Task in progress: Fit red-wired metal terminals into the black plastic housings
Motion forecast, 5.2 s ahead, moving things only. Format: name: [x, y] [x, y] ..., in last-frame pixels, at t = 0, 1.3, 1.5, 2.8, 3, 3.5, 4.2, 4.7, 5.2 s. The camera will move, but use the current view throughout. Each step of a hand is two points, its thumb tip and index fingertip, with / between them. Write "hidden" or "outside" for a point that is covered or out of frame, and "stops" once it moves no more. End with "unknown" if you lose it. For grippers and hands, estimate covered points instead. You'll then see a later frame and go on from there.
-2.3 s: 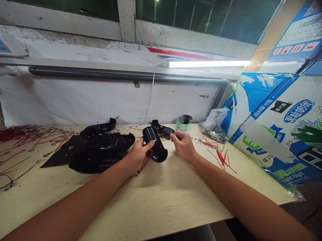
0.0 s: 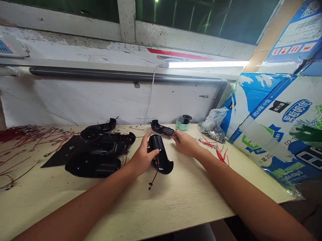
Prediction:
black plastic housing with red wire: [160, 154] [164, 161] [164, 161] [165, 164] [164, 164] [163, 164] [162, 164] [163, 164] [159, 160]
left hand: [160, 148]/[154, 133] [161, 142]/[159, 144] stops
right hand: [174, 137]/[173, 139] [168, 135]/[162, 135] [168, 137]/[164, 133] [160, 140]/[160, 142] [160, 141]/[160, 144] [160, 143]/[162, 147] [161, 144]/[163, 147] [166, 143]/[166, 146] [159, 148]/[168, 152]

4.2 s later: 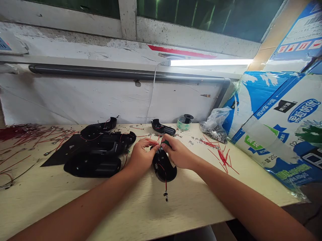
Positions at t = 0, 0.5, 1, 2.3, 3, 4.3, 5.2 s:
black plastic housing with red wire: [164, 165] [164, 164] [160, 160] [164, 157] [164, 156] [156, 147] [157, 149]
small green-handled tool: [167, 144] [173, 141] [170, 145] hidden hidden [169, 138] [166, 151]
left hand: [160, 144]/[160, 147] [160, 144]/[158, 146] [159, 144]/[158, 146] [162, 150]/[163, 152] [163, 150]/[164, 152] [157, 140]/[153, 137] [160, 141]/[155, 137]
right hand: [162, 144]/[164, 147] [167, 143]/[168, 146] [160, 148]/[169, 152] [162, 143]/[165, 147] [162, 142]/[164, 147] [163, 137]/[163, 138] [159, 144]/[162, 143]

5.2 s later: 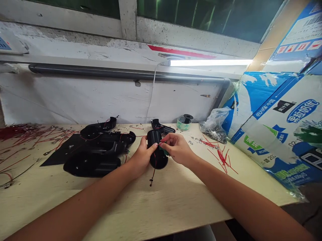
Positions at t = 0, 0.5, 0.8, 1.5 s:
small green-handled tool: [166, 151] [166, 151] [165, 151] [170, 144]
right hand: [158, 144]/[162, 143] [159, 144]/[163, 144] [159, 144]/[163, 145] [164, 137]/[165, 137]

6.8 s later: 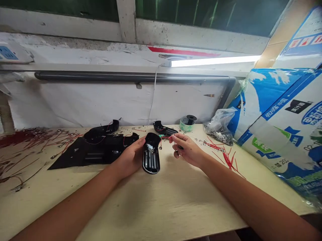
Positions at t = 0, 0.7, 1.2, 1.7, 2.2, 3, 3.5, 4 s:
black plastic housing with red wire: [151, 153] [147, 154] [149, 157] [150, 158] [146, 153] [155, 158] [155, 159] [158, 159]
small green-handled tool: [178, 147] [176, 155] [176, 155] [173, 156] [177, 144] [170, 154] stops
left hand: [149, 139]/[155, 137] [150, 145]/[151, 141] [156, 151]/[154, 142] [160, 155]/[155, 143] [154, 149]/[148, 141] [158, 161]/[154, 137] [150, 154]/[156, 136] [151, 157]/[157, 137]
right hand: [172, 136]/[171, 141] [167, 146]/[165, 149] [166, 146]/[167, 150] [163, 147]/[164, 153] [164, 145]/[168, 145] [157, 153]/[164, 156] [161, 153]/[166, 156] [161, 153]/[165, 157]

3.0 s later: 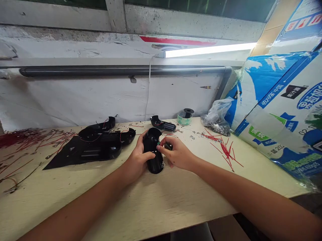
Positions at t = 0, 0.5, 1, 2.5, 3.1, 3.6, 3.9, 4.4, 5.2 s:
black plastic housing with red wire: [153, 151] [154, 152] [156, 151] [159, 153] [148, 149] [144, 156] [145, 156] [148, 146] [148, 145]
left hand: [156, 154]/[152, 131] [147, 147]/[154, 129] [148, 150]/[155, 130] [153, 154]/[157, 132] [151, 145]/[150, 135] [153, 146]/[154, 142] [155, 147]/[153, 141] [149, 143]/[146, 133] [144, 137]/[141, 132]
right hand: [155, 146]/[162, 149] [159, 146]/[165, 149] [159, 146]/[163, 150] [162, 149]/[161, 150] [162, 139]/[162, 146] [162, 139]/[163, 145] [161, 140]/[164, 147] [156, 152]/[162, 154] [160, 147]/[164, 147]

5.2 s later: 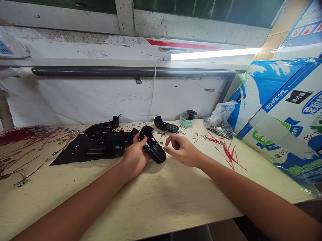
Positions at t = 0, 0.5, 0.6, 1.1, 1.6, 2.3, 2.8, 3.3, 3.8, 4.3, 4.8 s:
black plastic housing with red wire: [152, 145] [153, 143] [153, 144] [157, 144] [169, 161] [167, 171] [161, 167] [160, 169] stops
small green-handled tool: [176, 145] [175, 144] [176, 142] [179, 137] [180, 136] [176, 137] [175, 141] [167, 140] [166, 142] stops
left hand: [148, 137]/[145, 132] [147, 137]/[144, 133] [149, 138]/[145, 131] [164, 148]/[149, 128] [152, 135]/[162, 138] [173, 154]/[163, 149] [167, 149]/[163, 147] [166, 150]/[161, 147] [166, 149]/[163, 148] [166, 149]/[164, 150] [166, 151]/[161, 152]
right hand: [164, 147]/[167, 147] [164, 145]/[166, 149] [165, 141]/[167, 145] [168, 133]/[170, 137] [168, 133]/[170, 136] [167, 132]/[168, 137] [173, 135]/[167, 135] [163, 140]/[162, 139] [161, 142]/[164, 147] [161, 143]/[168, 149] [160, 144]/[168, 150]

